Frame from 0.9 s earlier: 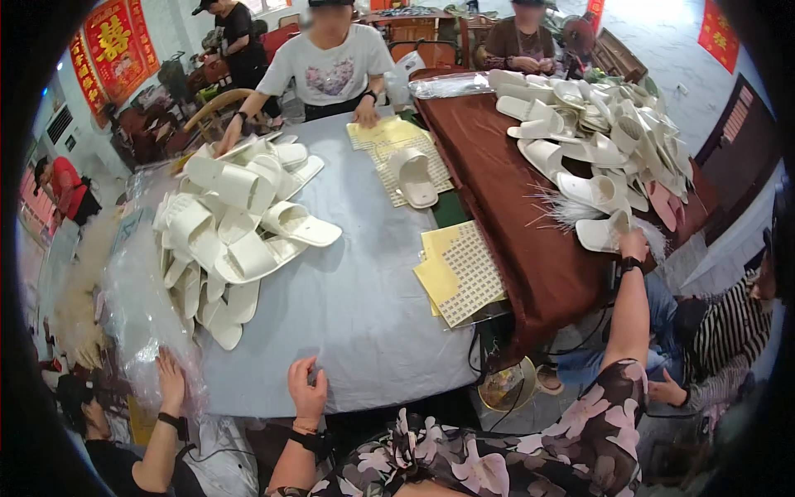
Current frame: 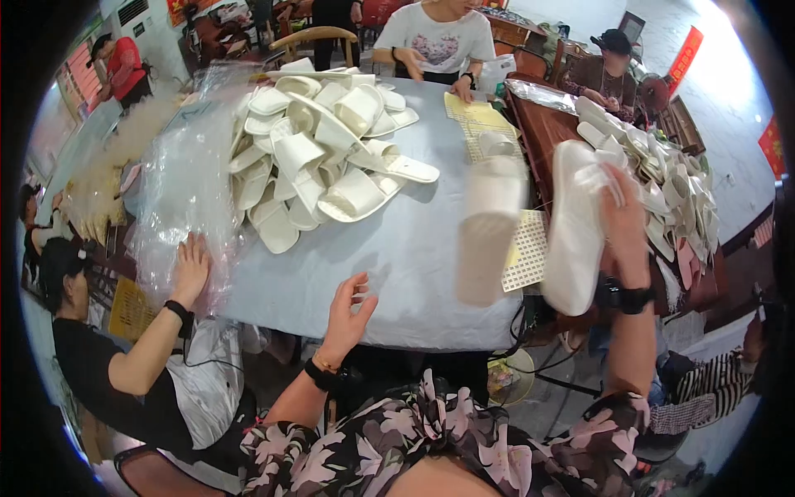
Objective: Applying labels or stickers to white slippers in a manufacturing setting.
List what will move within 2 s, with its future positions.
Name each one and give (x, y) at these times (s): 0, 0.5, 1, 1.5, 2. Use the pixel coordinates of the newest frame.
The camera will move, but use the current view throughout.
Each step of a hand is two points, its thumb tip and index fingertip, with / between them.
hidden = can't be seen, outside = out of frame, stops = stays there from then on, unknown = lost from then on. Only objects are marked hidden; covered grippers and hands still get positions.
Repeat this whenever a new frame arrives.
white slipper: (576, 226) (459, 276) (431, 278) (429, 276) (429, 273)
white slipper: (489, 229) (392, 282) (386, 282) stops
left hand: (374, 300)/(365, 276) (378, 301)/(359, 273) (371, 302)/(361, 271) (422, 339)/(422, 300) (404, 338)/(395, 295)
right hand: (605, 193)/(607, 172) (469, 280)/(482, 246) (449, 285)/(456, 261) (446, 313)/(458, 281) (438, 308)/(441, 294)

